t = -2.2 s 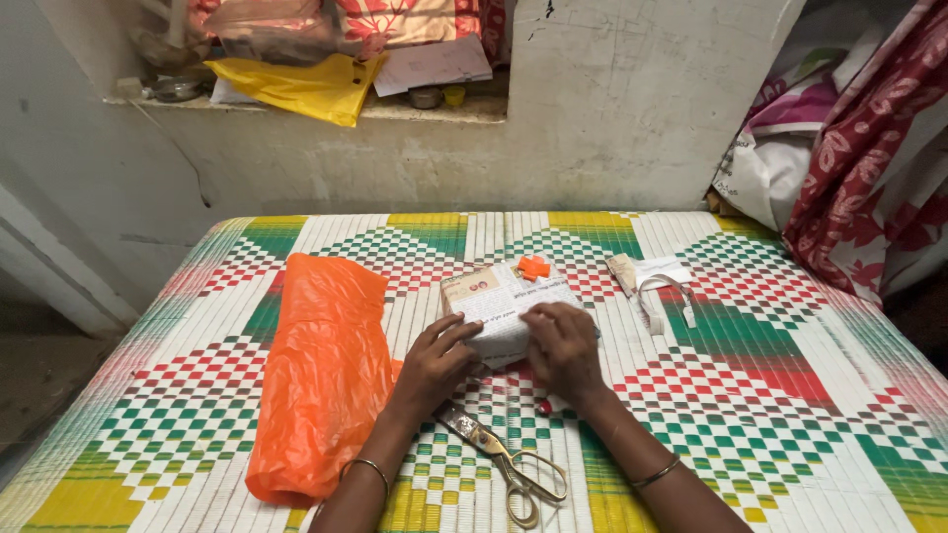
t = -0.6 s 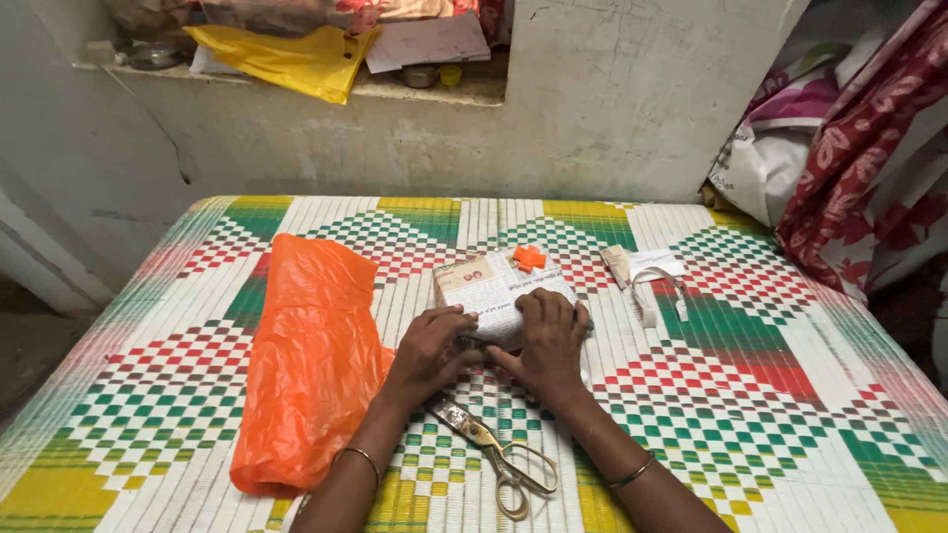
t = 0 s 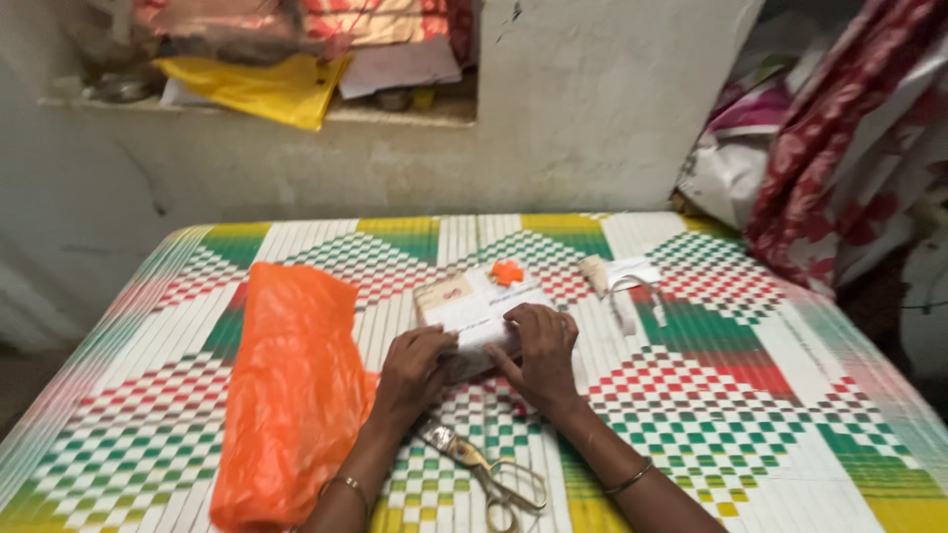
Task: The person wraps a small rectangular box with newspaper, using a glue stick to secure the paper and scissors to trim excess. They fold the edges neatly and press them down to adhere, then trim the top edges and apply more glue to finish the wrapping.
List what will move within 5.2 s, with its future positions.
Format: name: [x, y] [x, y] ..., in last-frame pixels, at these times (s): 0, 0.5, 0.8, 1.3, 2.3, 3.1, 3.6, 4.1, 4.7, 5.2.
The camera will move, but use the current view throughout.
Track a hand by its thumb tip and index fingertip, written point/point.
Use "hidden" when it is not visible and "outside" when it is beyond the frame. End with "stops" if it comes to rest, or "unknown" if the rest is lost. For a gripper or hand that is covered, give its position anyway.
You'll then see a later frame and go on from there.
left hand: [452, 362]/[452, 340] [442, 353]/[448, 332] [418, 341]/[421, 321] [420, 335]/[421, 321] [420, 341]/[420, 325] [421, 340]/[421, 325] [420, 340]/[419, 325] [435, 346]/[421, 308] [456, 359]/[448, 322] [439, 347]/[417, 305]
right hand: [488, 350]/[509, 318] [574, 294]/[567, 301] [546, 312]/[542, 316] [527, 345]/[535, 323] [531, 356]/[541, 335] [526, 357]/[540, 340] [531, 358]/[536, 341] [550, 320]/[550, 312] [500, 353]/[490, 326] [500, 356]/[496, 321]

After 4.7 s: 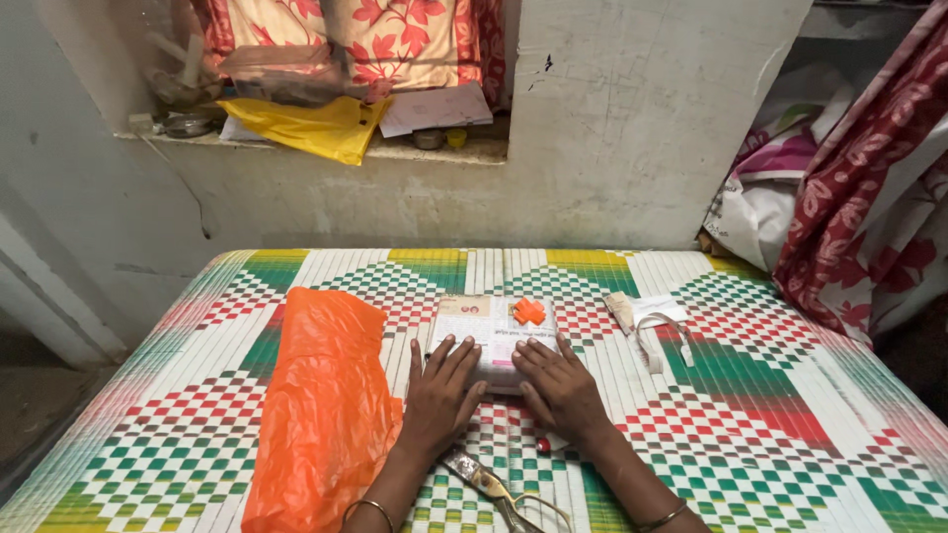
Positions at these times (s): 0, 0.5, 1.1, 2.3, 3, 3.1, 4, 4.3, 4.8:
newspaper-wrapped box with orange bow: [493, 341] [496, 342] [515, 359] [525, 366] [539, 368] [539, 366] [536, 359] stops
left hand: [481, 386]/[475, 350] [466, 373]/[446, 331] [446, 363]/[452, 343] [455, 367]/[447, 332] [467, 373]/[490, 382] [465, 372]/[488, 378] [476, 292]/[497, 288] [487, 315]/[490, 296] [491, 322]/[491, 298]
right hand: [525, 383]/[516, 356] [525, 385]/[523, 351] [551, 362]/[553, 348] [560, 350]/[592, 350] [565, 340]/[593, 314] [572, 330]/[596, 311] [624, 314]/[613, 299] [593, 313]/[603, 294] [578, 332]/[578, 300]

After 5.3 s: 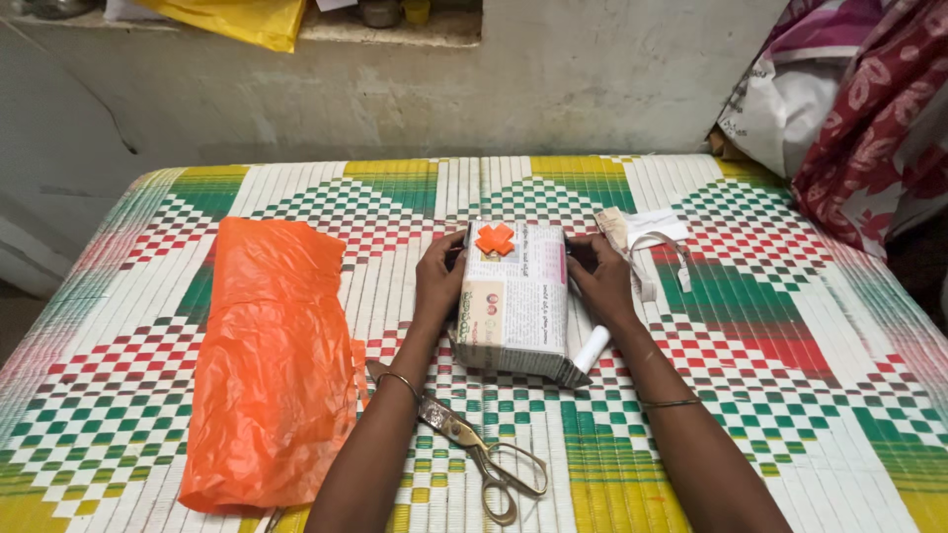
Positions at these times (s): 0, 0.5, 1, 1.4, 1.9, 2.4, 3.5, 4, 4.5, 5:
newspaper scraps and strips: [643, 235] [643, 235] [643, 235] [643, 235] [643, 235] [657, 230] [675, 240] stops
left hand: [467, 253]/[466, 234] [469, 253]/[469, 235] [466, 253]/[466, 234] [463, 255]/[460, 232] [463, 258]/[462, 234] [451, 247]/[458, 230] [450, 248]/[454, 231] [446, 246]/[445, 241] [455, 243]/[456, 264] [435, 231]/[457, 259]
right hand: [564, 259]/[570, 245] [568, 262]/[563, 248] [568, 262]/[559, 248] [569, 264]/[560, 247] [574, 254]/[562, 247] [623, 248]/[618, 235] [593, 255]/[613, 218] [563, 262]/[571, 256] [544, 297]/[573, 313] [575, 374]/[561, 263]

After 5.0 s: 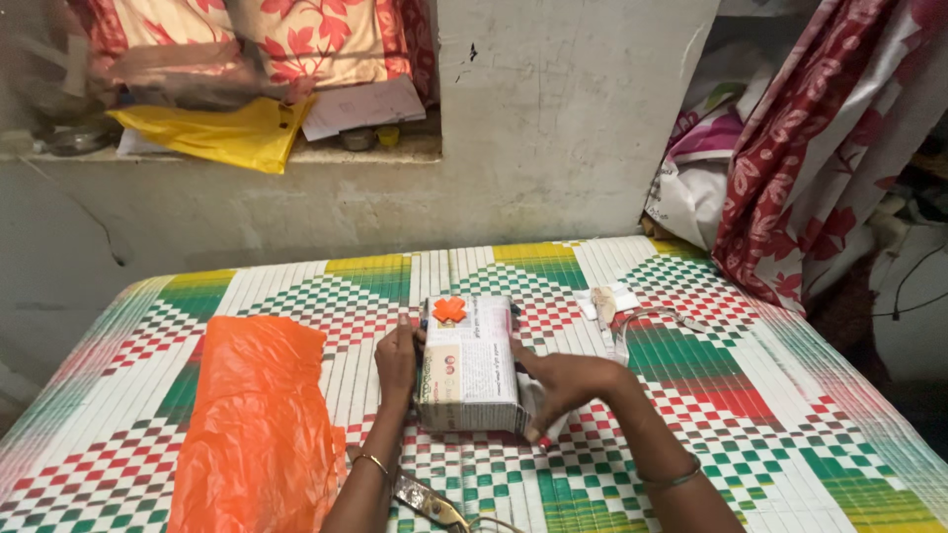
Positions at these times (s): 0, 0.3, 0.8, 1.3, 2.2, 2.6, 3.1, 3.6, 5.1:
newspaper-wrapped box with orange bow: [468, 363] [479, 345] [483, 339] [484, 341] [483, 336] [477, 312] [480, 286] [483, 294] [472, 285]
left hand: [402, 317]/[423, 342] [398, 319]/[432, 331] [420, 324]/[435, 327] [437, 332]/[434, 347] [474, 345]/[453, 396] [477, 349]/[452, 371] [465, 352]/[444, 328] [454, 370]/[435, 322] [480, 343]/[420, 304]
right hand: [537, 438]/[516, 337] [518, 402]/[521, 314] [546, 377]/[519, 312] [539, 362]/[551, 342] [515, 339]/[528, 364] [512, 345]/[516, 346] [520, 345]/[528, 312] [524, 361]/[530, 317] [523, 319]/[531, 287]

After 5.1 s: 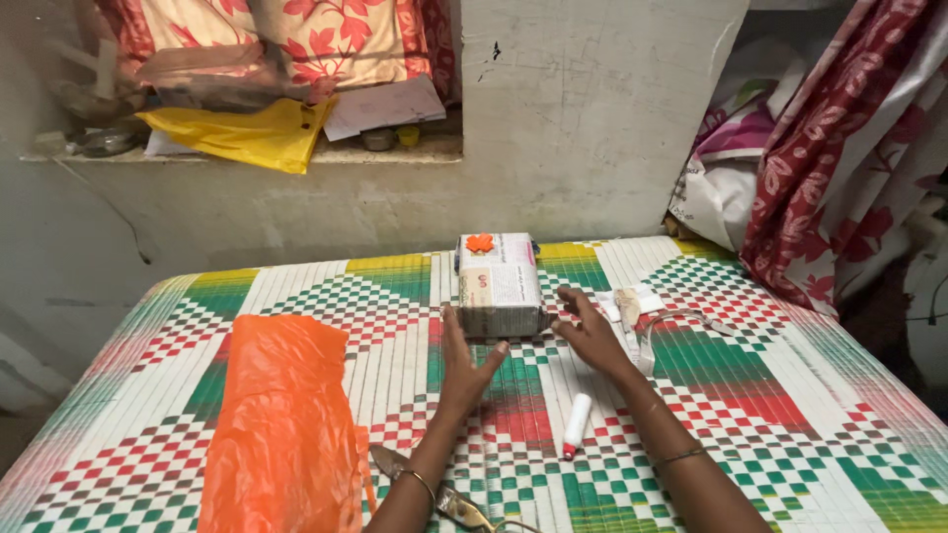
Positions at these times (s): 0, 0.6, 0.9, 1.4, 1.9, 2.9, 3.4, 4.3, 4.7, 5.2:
newspaper-wrapped box with orange bow: [498, 286] [494, 280] [485, 290] [463, 328] [458, 339] [467, 338] [461, 342] [468, 325] [519, 365] [520, 379]
left hand: [507, 346]/[445, 305] [517, 356]/[463, 300] [505, 345]/[438, 300] [416, 333]/[391, 316] [507, 364]/[508, 354] [523, 397]/[528, 326] [513, 402]/[519, 325] [492, 376]/[472, 286] [507, 344]/[465, 253] [483, 346]/[500, 294]
right hand: [550, 322]/[558, 288] [508, 231]/[517, 222] [522, 250]/[529, 251] [537, 327]/[530, 342] [542, 344]/[547, 350] [560, 340]/[553, 345] [547, 319]/[541, 302] [556, 292]/[537, 275] [570, 283]/[565, 257] [556, 338]/[564, 284]

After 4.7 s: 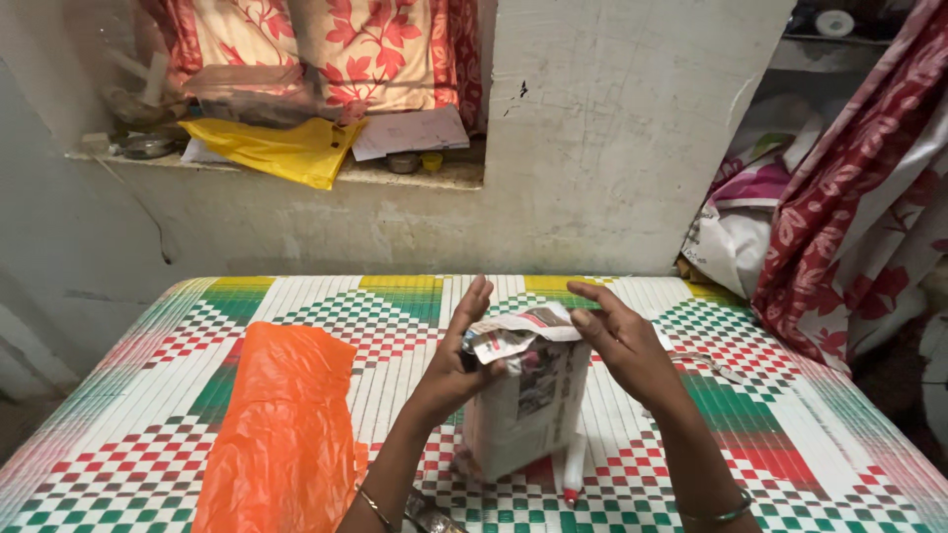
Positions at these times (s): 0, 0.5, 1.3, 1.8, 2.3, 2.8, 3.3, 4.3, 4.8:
newspaper-wrapped box with orange bow: [523, 391] [522, 404] [518, 415] [512, 408] [511, 411] [516, 432] [518, 414] [511, 405] [517, 399]
large brass-handled scissors: [432, 518] [432, 518] [432, 518] [432, 518] [432, 518] [432, 518] [432, 518] outside outside
left hand: [512, 369]/[478, 278] [489, 369]/[509, 321] [504, 396]/[514, 354] [496, 384]/[494, 369] [490, 397]/[488, 382] [510, 426]/[518, 401] [507, 410]/[512, 383] [511, 412]/[503, 379] [508, 405]/[491, 350]
right hand: [578, 315]/[574, 290] [560, 368]/[572, 316] [533, 375]/[532, 356] [526, 387]/[530, 378] [532, 423]/[524, 406] [562, 418]/[539, 399] [600, 389]/[602, 372] outside outside

